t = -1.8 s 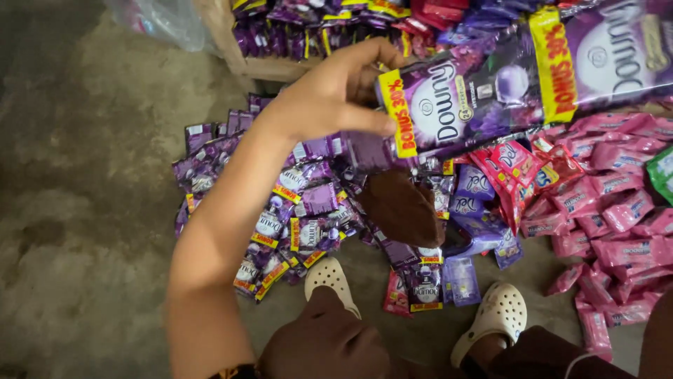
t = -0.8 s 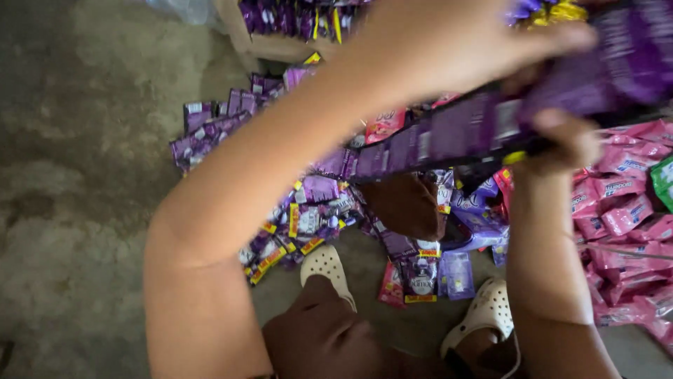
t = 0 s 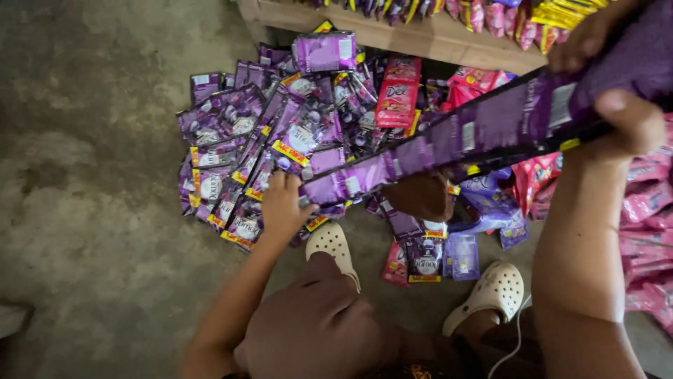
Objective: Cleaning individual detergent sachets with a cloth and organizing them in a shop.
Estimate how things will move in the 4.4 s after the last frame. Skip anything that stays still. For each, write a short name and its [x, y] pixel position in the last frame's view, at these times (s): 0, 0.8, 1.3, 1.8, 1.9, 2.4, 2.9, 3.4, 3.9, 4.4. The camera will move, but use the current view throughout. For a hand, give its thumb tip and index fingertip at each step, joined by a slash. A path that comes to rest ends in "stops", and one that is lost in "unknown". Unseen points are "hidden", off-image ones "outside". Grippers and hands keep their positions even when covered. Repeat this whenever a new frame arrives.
purple Downy sachet strip: [489, 132] [582, 58] [561, 81] [475, 68] [461, 65] [426, 74] [425, 50] outside outside outside
left hand: [316, 201]/[295, 181] [589, 47]/outside [485, 74]/outside [384, 194]/[390, 153] [382, 186]/[378, 146] [358, 192]/[351, 142] [334, 151]/[333, 101] [403, 42]/[383, 6] outside outside
right hand: [610, 97]/[605, 38] [569, 95]/outside [612, 84]/outside outside outside [523, 2]/outside outside outside outside outside

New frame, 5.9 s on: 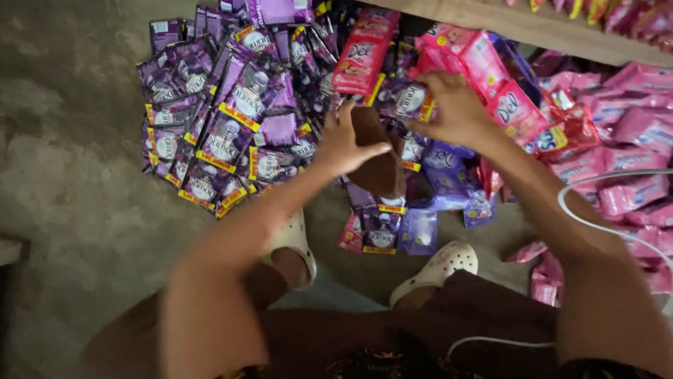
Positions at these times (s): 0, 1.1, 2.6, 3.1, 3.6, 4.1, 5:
brown cloth: [376, 156] [395, 78] outside [420, 10] [502, 59] [489, 59] [442, 108]
purple Downy sachet strip: [408, 100] [616, 53] [467, 129] [513, 91] [579, 127] [604, 127] [548, 156]
left hand: [387, 150]/[353, 99] [435, 112]/[434, 46] outside outside [596, 84]/[627, 35] [579, 77]/[587, 27] [448, 94]/[535, 100]
right hand: [412, 123]/[419, 75] outside [518, 160]/[508, 142] [550, 115]/[557, 87] outside/[565, 85] outside/[594, 115] [599, 132]/[584, 132]

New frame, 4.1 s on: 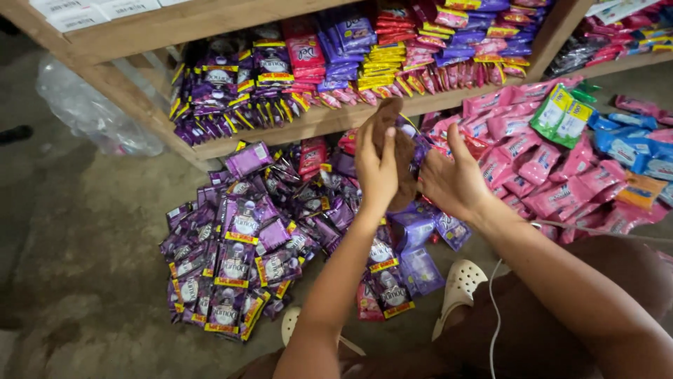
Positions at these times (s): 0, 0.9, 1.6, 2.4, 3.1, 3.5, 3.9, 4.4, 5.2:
brown cloth: [395, 147] [388, 192] [331, 158] [381, 129] [359, 157] [338, 137] [337, 170] [416, 158] [377, 160]
purple Downy sachet strip: [415, 147] [427, 177] [381, 165] [411, 166] [410, 171] [374, 185] [395, 188] [401, 184] [412, 178]
left hand: [395, 134]/[384, 114] [355, 173]/[407, 153] [360, 135]/[336, 110] [405, 147]/[400, 130] [384, 162]/[360, 130] [350, 134]/[347, 132] [348, 179]/[355, 144] [456, 183]/[449, 147] [400, 187]/[388, 132]
right hand: [454, 116]/[400, 145] [428, 151]/[426, 155] [396, 177]/[387, 158] [462, 122]/[398, 134] [455, 109]/[427, 128] [427, 134]/[375, 183] [437, 124]/[384, 159] [475, 116]/[416, 139] [442, 137]/[422, 136]

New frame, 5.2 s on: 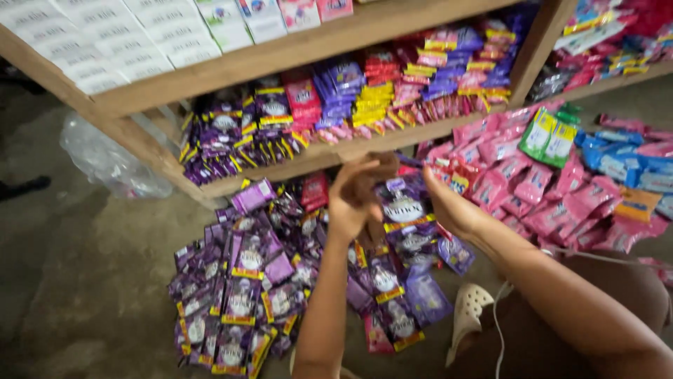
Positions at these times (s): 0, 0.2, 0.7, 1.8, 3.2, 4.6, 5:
brown cloth: [370, 189] [372, 196] [340, 191] [355, 177] [365, 199] [376, 210] [288, 170]
purple Downy sachet strip: [405, 205] [415, 196] [404, 227] [393, 219] [396, 222] [438, 197] [378, 224]
left hand: [392, 213]/[379, 164] [402, 230]/[383, 169] [349, 188]/[343, 177] [392, 180]/[381, 161] [364, 190]/[374, 176] [386, 216]/[370, 198] [309, 167]/[289, 156]
right hand: [429, 167]/[413, 167] [442, 174]/[417, 168] [457, 209]/[421, 217] [432, 158]/[414, 200] [429, 165]/[387, 194] [510, 139]/[460, 153] [435, 221]/[428, 226]

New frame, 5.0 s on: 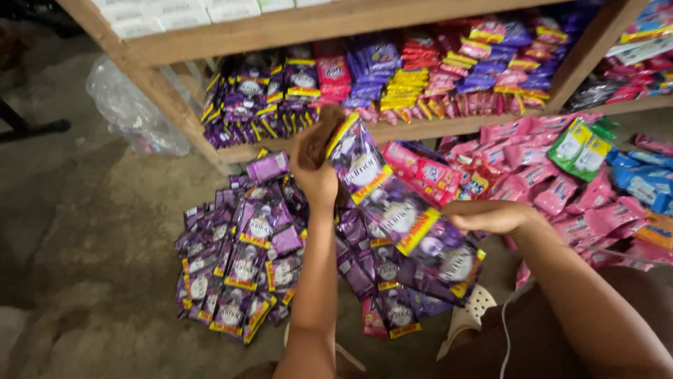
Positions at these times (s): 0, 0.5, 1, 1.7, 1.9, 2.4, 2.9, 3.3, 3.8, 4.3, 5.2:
brown cloth: [319, 140] [365, 150] [379, 148] [422, 168] [430, 166] [437, 177] [392, 174] [343, 145] [374, 156] [421, 149] [417, 157]
purple Downy sachet strip: [400, 211] [404, 194] [424, 197] [412, 158] [409, 149] [412, 154] [442, 195] [384, 215] [409, 224] [429, 257] [427, 256]
left hand: [340, 140]/[322, 125] [385, 158]/[380, 130] [420, 149]/[407, 114] [451, 195]/[445, 159] [452, 194]/[449, 160] [462, 206]/[456, 169] [409, 191]/[388, 153] [357, 141]/[355, 135] [387, 162]/[379, 144] [450, 172]/[435, 136] [430, 184]/[430, 156]
right hand: [458, 216]/[447, 221] [460, 182]/[409, 186] [500, 137]/[406, 158] [492, 144]/[423, 157] [493, 141]/[422, 155] [501, 139]/[435, 156] [554, 129]/[442, 148] [443, 193]/[390, 229] [469, 160]/[398, 188] [490, 140]/[429, 163] [485, 149]/[447, 185]

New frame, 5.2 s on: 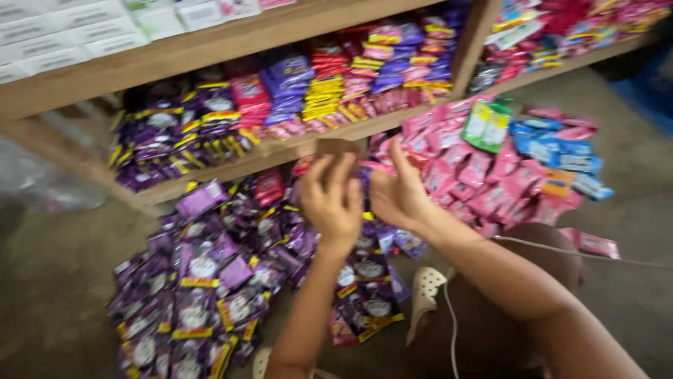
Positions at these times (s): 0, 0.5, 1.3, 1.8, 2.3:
brown cloth: [339, 160] [323, 220] [346, 252] [308, 228] [287, 218]
purple Downy sachet strip: [368, 253] [361, 215] [381, 211] [357, 244] [333, 238]
left hand: [356, 183]/[352, 156] [353, 196]/[344, 189] [369, 272]/[369, 245] [340, 233]/[337, 192] [300, 197]/[321, 185]
right hand: [397, 141]/[373, 181] [393, 140]/[347, 154] [396, 125]/[369, 128] [365, 184]/[355, 195] [347, 228]/[338, 237]

